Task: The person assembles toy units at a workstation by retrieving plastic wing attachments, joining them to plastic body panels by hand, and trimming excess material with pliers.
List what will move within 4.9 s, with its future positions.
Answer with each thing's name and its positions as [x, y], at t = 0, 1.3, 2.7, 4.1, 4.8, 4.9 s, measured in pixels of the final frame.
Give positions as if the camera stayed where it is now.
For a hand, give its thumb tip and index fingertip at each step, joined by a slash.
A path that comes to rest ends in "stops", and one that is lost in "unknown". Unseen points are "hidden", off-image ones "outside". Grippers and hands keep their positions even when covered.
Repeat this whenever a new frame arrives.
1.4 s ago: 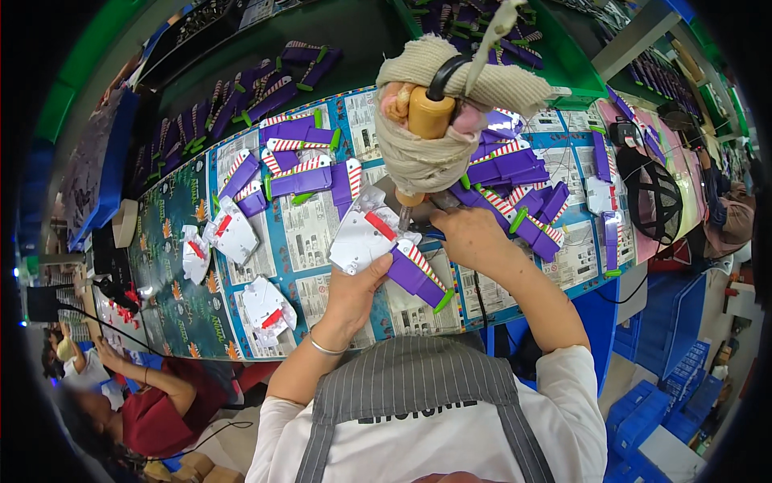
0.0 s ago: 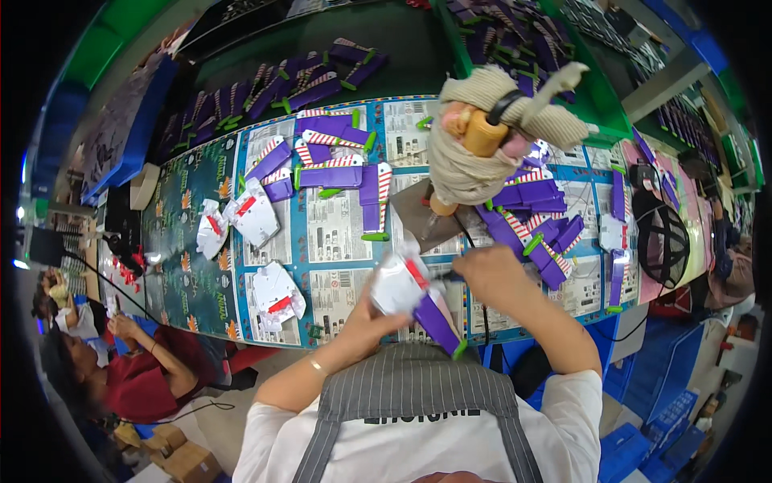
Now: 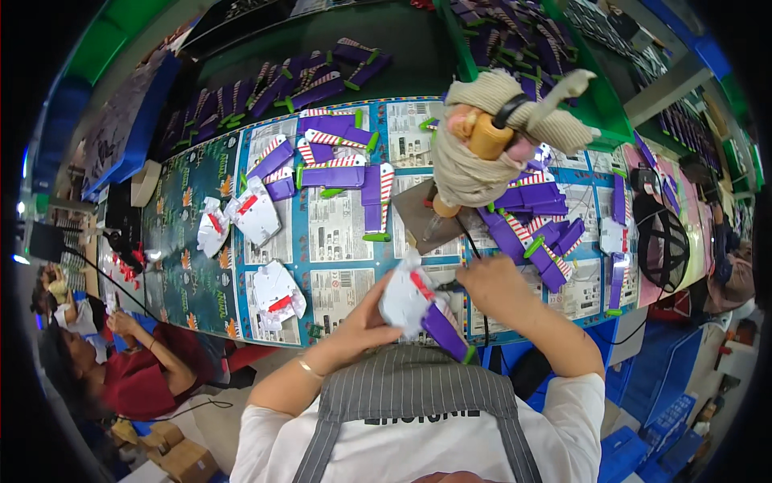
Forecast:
dark blue-handled pliers: [451, 286] [437, 299] [434, 281] [431, 283] [447, 248] [449, 248]
white toy body panel with purple wing: [407, 296] [404, 322] [413, 316] [414, 316] [409, 274] [412, 275]
purple striped toy wing: [332, 174] [361, 315] [364, 279] [364, 279] [370, 223] [372, 223]
left hand: [399, 322]/[392, 272] [366, 307]/[368, 298] [399, 299]/[403, 277] [400, 297]/[404, 280] [387, 240]/[406, 235] [390, 241]/[407, 235]
right hand: [472, 279]/[468, 273] [439, 313]/[431, 293] [464, 284]/[458, 276] [460, 285]/[457, 278] [467, 257]/[453, 245] [468, 258]/[455, 245]

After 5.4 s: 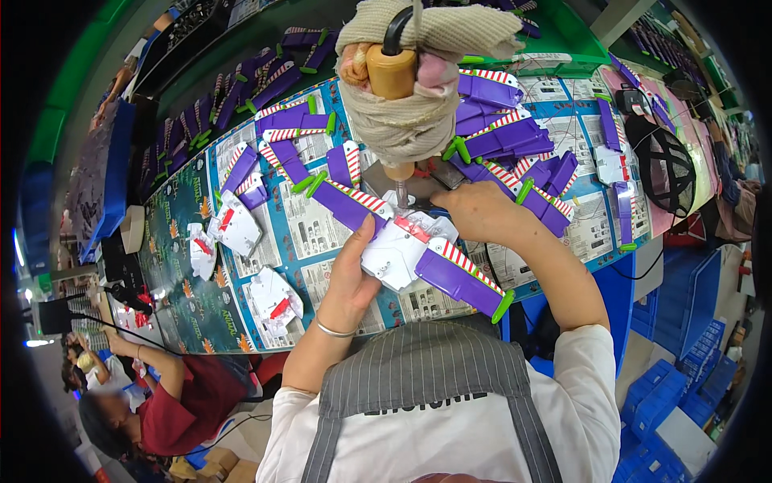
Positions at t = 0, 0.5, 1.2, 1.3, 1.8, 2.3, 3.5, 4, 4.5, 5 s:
dark blue-handled pliers: [438, 211] [437, 212] [431, 270] [429, 271] [439, 280] [435, 278] [647, 162] [567, 224] [545, 276] [478, 300]
white toy body panel with purple wing: [399, 248] [399, 249] [421, 312] [422, 311] [421, 310] [420, 309] [605, 143] [583, 138] stops
white toy body panel with red tab: [275, 301] [275, 301] [275, 301] [275, 301] [275, 301] [275, 301] [319, 281] [368, 262] [359, 268] [359, 268]
purple striped toy wing: [349, 204] [348, 205] [369, 282] [370, 279] [355, 288] [355, 287] [601, 100] [582, 99] stops
purple striped toy wing: [546, 209] [546, 209] [546, 209] [546, 209] [546, 209] [546, 209] [546, 209] [557, 201] [461, 296] [463, 335]
left hand: [367, 217]/[387, 209] [367, 216]/[388, 209] [392, 324]/[400, 303] [401, 326]/[403, 306] [406, 306]/[405, 286] [404, 302]/[400, 271] [311, 312]/[301, 286] [377, 310]/[369, 291] [449, 310]/[438, 301] [416, 307]/[423, 309]
right hand: [458, 218]/[441, 206] [458, 218]/[441, 209] [460, 271]/[458, 263] [463, 266]/[461, 258] [472, 283]/[464, 272] [469, 280]/[460, 269] [638, 161]/[639, 157] [557, 230]/[571, 198] [518, 271]/[519, 265] [464, 322]/[456, 311]

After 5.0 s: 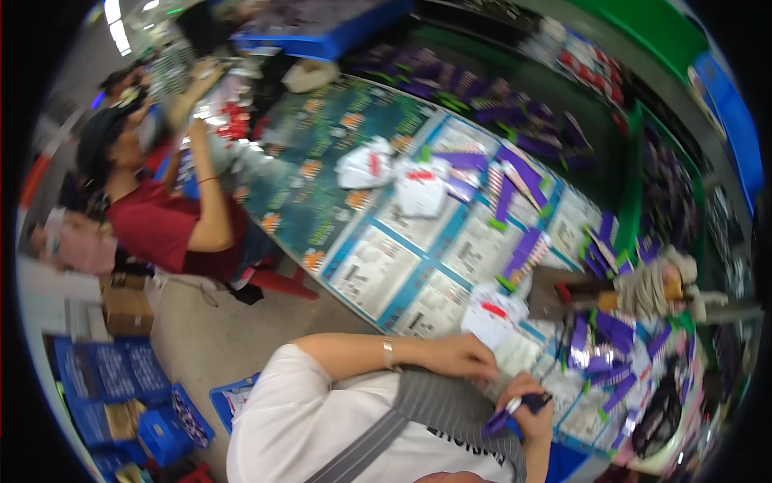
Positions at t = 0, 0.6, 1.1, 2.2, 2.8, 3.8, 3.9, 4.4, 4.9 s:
dark blue-handled pliers: [534, 401] [498, 374] [516, 367] [516, 345] [533, 322] [539, 325] [538, 324] [539, 325] [519, 350]
white toy body panel with red tab: [492, 316] [492, 328] [493, 340] [493, 319] [518, 294] [531, 290] [531, 290] [530, 290] [500, 332]
purple striped toy wing: [507, 414] [519, 354] [497, 371] [499, 365] [506, 352] [518, 346] [517, 345] [519, 346] [497, 380]
left hand: [487, 371]/[485, 376] [481, 330]/[490, 291] [484, 341]/[499, 303] [486, 347]/[489, 324] [505, 320]/[507, 299] [515, 314]/[516, 292] [515, 313]/[516, 292] [514, 314]/[515, 292] [476, 360]/[491, 322]
right hand: [513, 407]/[514, 396] [506, 369]/[506, 358] [501, 370]/[508, 348] [530, 363]/[533, 353] [546, 339]/[543, 330] [543, 337]/[547, 322] [543, 337]/[546, 321] [543, 338]/[547, 322] [535, 359]/[534, 354]

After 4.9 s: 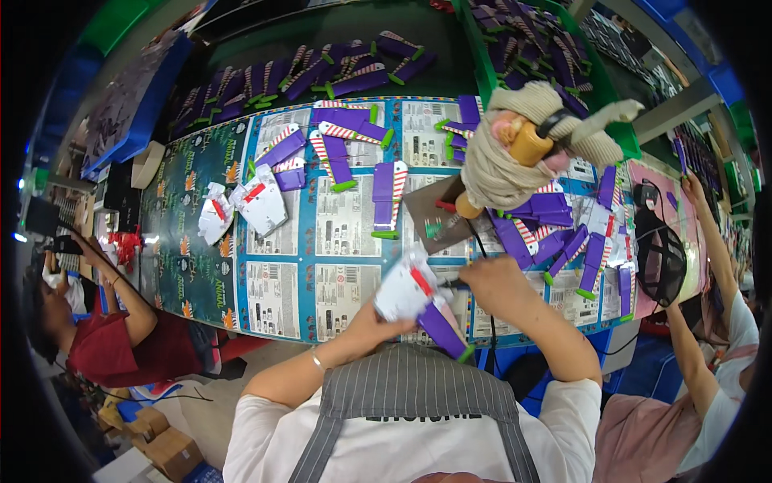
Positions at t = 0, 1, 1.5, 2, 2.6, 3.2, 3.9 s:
dark blue-handled pliers: [455, 284] [443, 298] [454, 301] [444, 305] [448, 304] [442, 297] [454, 282]
white toy body panel with red tab: [407, 287] [408, 303] [417, 313] [413, 320] [415, 324] [413, 321] [415, 309]
purple striped toy wing: [444, 328] [444, 335] [457, 341] [454, 345] [466, 343] [466, 339] [463, 330]
purple striped toy wing: [333, 159] [347, 220] [350, 300] [377, 317] [375, 314] [375, 310] [367, 284]
purple striped toy wing: [356, 133] [375, 161] stops
left hand: [408, 322]/[406, 277] [360, 213]/[340, 181] [342, 294]/[341, 268] [376, 304]/[381, 293] [384, 313]/[387, 298] [386, 306]/[387, 295] [327, 271]/[324, 255]
right hand: [477, 283]/[473, 279] [447, 311]/[439, 272] [456, 316]/[445, 276] [448, 318]/[441, 294] [447, 316]/[438, 294] [446, 311]/[439, 290] [449, 292]/[438, 279]

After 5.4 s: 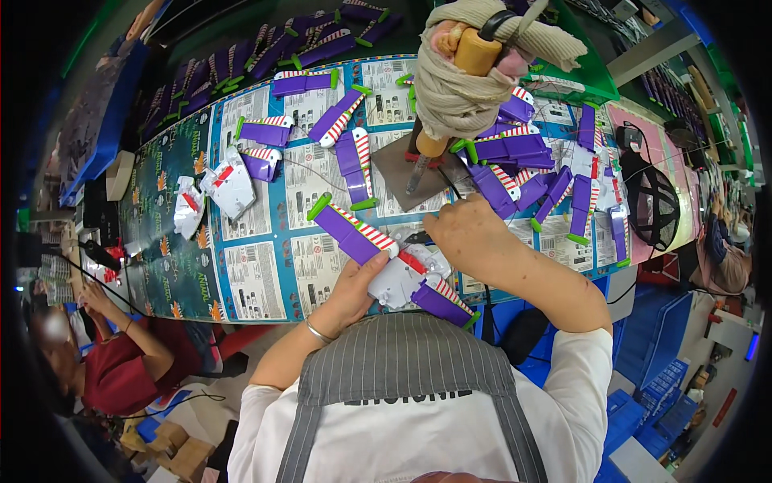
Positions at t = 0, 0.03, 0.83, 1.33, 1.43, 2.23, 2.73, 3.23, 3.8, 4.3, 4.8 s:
dark blue-handled pliers: [420, 238] [422, 239] [427, 200] [428, 201] [428, 202] [449, 249] [453, 250] [461, 250] [479, 234] [454, 251] [450, 253]
white toy body panel with red tab: [403, 274] [402, 274] [396, 231] [398, 234] [399, 235] [423, 288] [429, 284] [435, 276] [459, 249] [428, 279] [427, 287]
white toy body panel with red tab: [229, 184] [229, 184] [229, 184] [229, 184] [229, 184] [229, 184] [247, 192] [322, 212] [297, 185] [319, 267] [323, 270]
purple striped toy wing: [444, 302] [442, 301] [449, 272] [452, 273] [453, 273] [461, 313] [466, 312] [463, 305] [463, 309] [463, 314] [463, 323]
purple striped toy wing: [352, 231] [351, 229] [350, 184] [350, 188] [350, 188] [386, 233] [392, 237] [404, 227] [422, 200] [393, 228] [384, 237]
left hand: [382, 254]/[394, 245] [382, 253]/[393, 243] [364, 199]/[382, 194] [366, 202]/[384, 197] [367, 202]/[384, 197] [396, 265]/[411, 255] [280, 226]/[262, 197] [336, 252]/[332, 219] [308, 197]/[297, 178] [327, 311]/[333, 295] [408, 318]/[414, 292]
right hand: [449, 237]/[445, 230] [450, 237]/[447, 230] [450, 220]/[436, 200] [448, 217]/[435, 202] [448, 218]/[436, 202] [469, 247]/[465, 241] [475, 251]/[473, 249] [481, 250]/[477, 246] [485, 240]/[482, 229] [474, 252]/[467, 243] [472, 260]/[466, 247]

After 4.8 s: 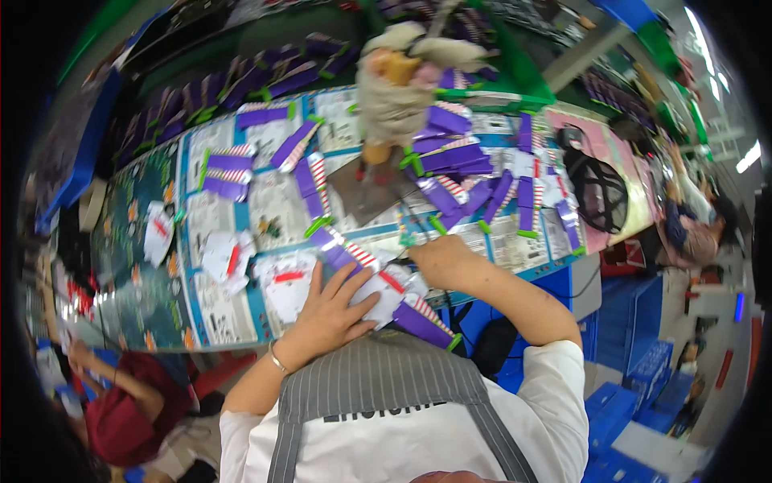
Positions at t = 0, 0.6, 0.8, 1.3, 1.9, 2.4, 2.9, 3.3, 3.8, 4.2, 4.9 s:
dark blue-handled pliers: [405, 262] [554, 257] [585, 218] [509, 206] [542, 246] [415, 316] [403, 307] [394, 300] [384, 293] [388, 266] [387, 263]
white toy body panel with red tab: [386, 293] [505, 261] [543, 201] [551, 171] stops
white toy body panel with red tab: [287, 284] [290, 279] [289, 280] [298, 278] [335, 269] [336, 269] [342, 278] [343, 286] [337, 285] [328, 261] [326, 264]
purple striped toy wing: [425, 324] [531, 299] [555, 252] [563, 215] stops
purple striped toy wing: [341, 251] [477, 204] [538, 150] [554, 138] stops
purple striped toy wing: [498, 199] [498, 199] [498, 199] [496, 198] [514, 224] [383, 348] [393, 264] [381, 288] [373, 296] [372, 285] [370, 288]
left hand: [371, 325]/[374, 298] [302, 303]/[306, 292] [300, 305]/[304, 294] [325, 300]/[324, 278] [359, 293]/[366, 272] [370, 305]/[389, 274] [339, 282]/[321, 241] [341, 282]/[330, 246] [337, 281]/[328, 243] [343, 294]/[337, 256] [313, 267]/[326, 254]
right hand: [428, 266]/[421, 255] [542, 250]/[538, 243] [574, 214]/[571, 210] [506, 200]/[520, 204] [517, 242]/[525, 228] [401, 323]/[390, 312] [399, 290]/[383, 279] [405, 295]/[369, 276] [396, 297]/[368, 268] [373, 272]/[363, 248] [371, 277]/[377, 246]

